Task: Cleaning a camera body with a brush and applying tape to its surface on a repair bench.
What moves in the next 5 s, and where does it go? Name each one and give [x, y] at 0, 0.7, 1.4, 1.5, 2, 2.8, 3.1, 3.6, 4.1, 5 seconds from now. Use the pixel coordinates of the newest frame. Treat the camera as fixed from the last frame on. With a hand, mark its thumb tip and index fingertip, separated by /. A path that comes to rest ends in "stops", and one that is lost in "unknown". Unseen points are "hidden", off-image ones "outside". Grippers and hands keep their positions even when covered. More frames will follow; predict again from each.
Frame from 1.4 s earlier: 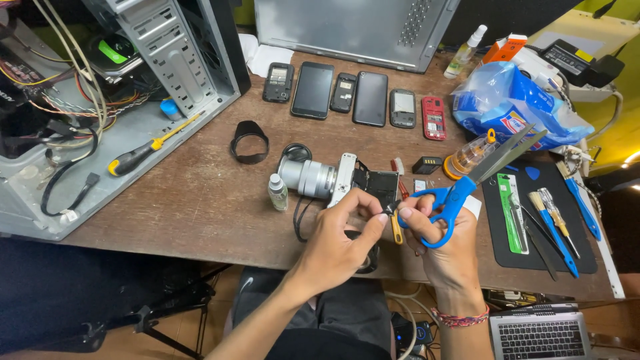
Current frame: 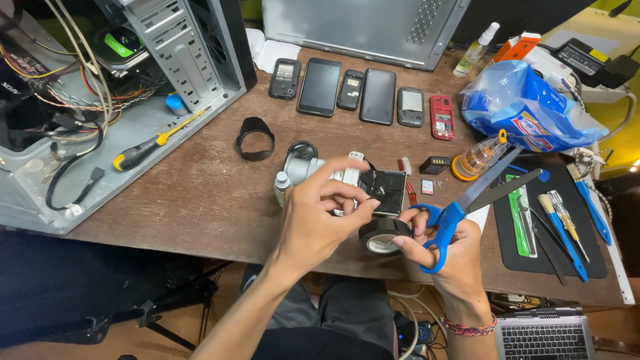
blue-handled scissors: [459, 208] [455, 202] [448, 183] [447, 181] [435, 201] [424, 248] [413, 250] [412, 230] [420, 228] [408, 225]
roll of black tape: [384, 237] [385, 224] [379, 210] [377, 207] [366, 222] [364, 249] [362, 252] [374, 249] [372, 234] [368, 239]
left hand: [374, 204]/[363, 171] [328, 126]/[330, 131] [322, 98]/[314, 88] [321, 86]/[315, 80] [362, 230]/[368, 206] [349, 240]/[353, 234] [351, 235]/[355, 235] [364, 231]/[366, 235] [358, 219]/[356, 205] [363, 216]/[365, 217]
right hand: [394, 237]/[426, 249] [396, 230]/[434, 240] [392, 212]/[416, 228] [391, 209]/[414, 225] [374, 226]/[397, 231] [366, 268]/[387, 273] [364, 273]/[389, 277] [372, 265]/[395, 269] [371, 254]/[395, 261] [364, 258]/[388, 264]

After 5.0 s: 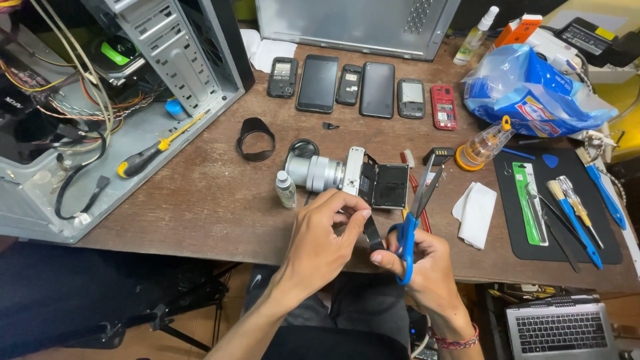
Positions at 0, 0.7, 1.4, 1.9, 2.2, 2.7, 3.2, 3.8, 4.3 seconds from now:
blue-handled scissors: [412, 218] [410, 211] [420, 224] [412, 229] [408, 227] [411, 228] [417, 226] [435, 199] [450, 209]
roll of black tape: [372, 235] [366, 228] [354, 230] [353, 236] [352, 235] [354, 236] [353, 237] [369, 233] [403, 241]
left hand: [366, 212]/[368, 212] [368, 249]/[368, 201] [347, 241]/[360, 204] [342, 244]/[364, 210] [342, 242]/[364, 209] [343, 246]/[366, 212] [341, 246]/[366, 209] [356, 240]/[376, 183] [389, 252]/[394, 193]
right hand: [370, 254]/[395, 259] [374, 241]/[386, 252] [418, 280]/[450, 260] [426, 277]/[459, 248] [424, 274]/[462, 248] [430, 268]/[454, 258] [441, 250]/[442, 266] [436, 232]/[451, 241] [451, 237]/[475, 246]

